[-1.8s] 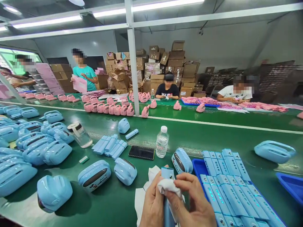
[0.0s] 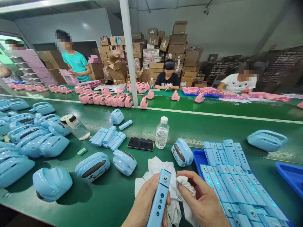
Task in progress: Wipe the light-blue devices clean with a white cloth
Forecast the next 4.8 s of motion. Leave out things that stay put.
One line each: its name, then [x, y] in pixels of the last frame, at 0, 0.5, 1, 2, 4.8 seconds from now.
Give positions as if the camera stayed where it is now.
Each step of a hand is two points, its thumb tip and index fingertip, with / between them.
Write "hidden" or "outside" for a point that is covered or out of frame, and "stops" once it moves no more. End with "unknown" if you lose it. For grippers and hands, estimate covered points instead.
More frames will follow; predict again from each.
light-blue toy microphone: [160, 199] [130, 203] [107, 216] [93, 215] [132, 206]
white wiping cloth: [186, 187] [163, 179] [122, 196] [110, 208] [137, 183]
left hand: [160, 171]/[171, 192] [130, 182]/[140, 193] [115, 198]/[119, 200] [105, 205]/[103, 208] [128, 179]/[140, 193]
right hand: [179, 182]/[176, 175] [154, 178]/[156, 176] [121, 179]/[124, 177] unknown

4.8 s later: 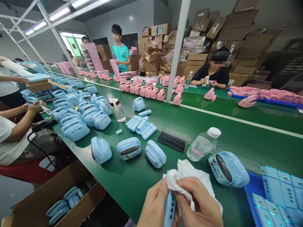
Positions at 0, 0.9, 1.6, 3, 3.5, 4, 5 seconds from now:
light-blue toy microphone: [170, 205] hidden [197, 192] hidden hidden [182, 119] [182, 119]
white wiping cloth: [177, 184] [183, 195] [219, 195] outside outside outside [274, 218]
light-blue speaker with handle: hidden outside outside outside hidden outside [236, 205]
right hand: [174, 193]/[171, 193] [188, 193]/[183, 191] [226, 187]/[216, 174] outside outside outside [266, 224]/[262, 214]

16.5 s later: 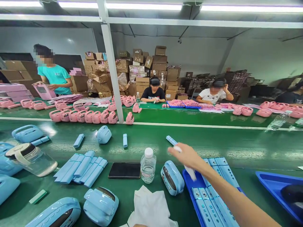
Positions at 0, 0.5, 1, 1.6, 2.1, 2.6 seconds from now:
white wiping cloth: [186, 164] [210, 209] outside outside [182, 226] [184, 226]
light-blue speaker with handle: [172, 177] outside outside outside outside outside
light-blue toy microphone: [172, 141] [173, 167] stops
right hand: [170, 150]/[174, 154] [194, 219]/[183, 203] outside/[184, 201] [210, 217]/[196, 189] outside outside

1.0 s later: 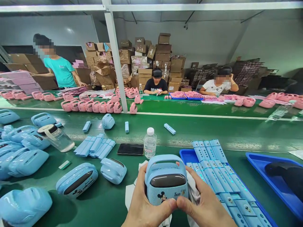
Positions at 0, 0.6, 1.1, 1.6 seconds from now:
white wiping cloth: [192, 192] [197, 183] [174, 175] [176, 175]
left hand: [179, 197]/[162, 164] [169, 188]/[154, 164] [172, 192]/[155, 168] [172, 194]/[158, 169]
right hand: [183, 191]/[178, 163] [196, 172]/[189, 158] [176, 187]/[168, 178] [179, 189]/[171, 183]

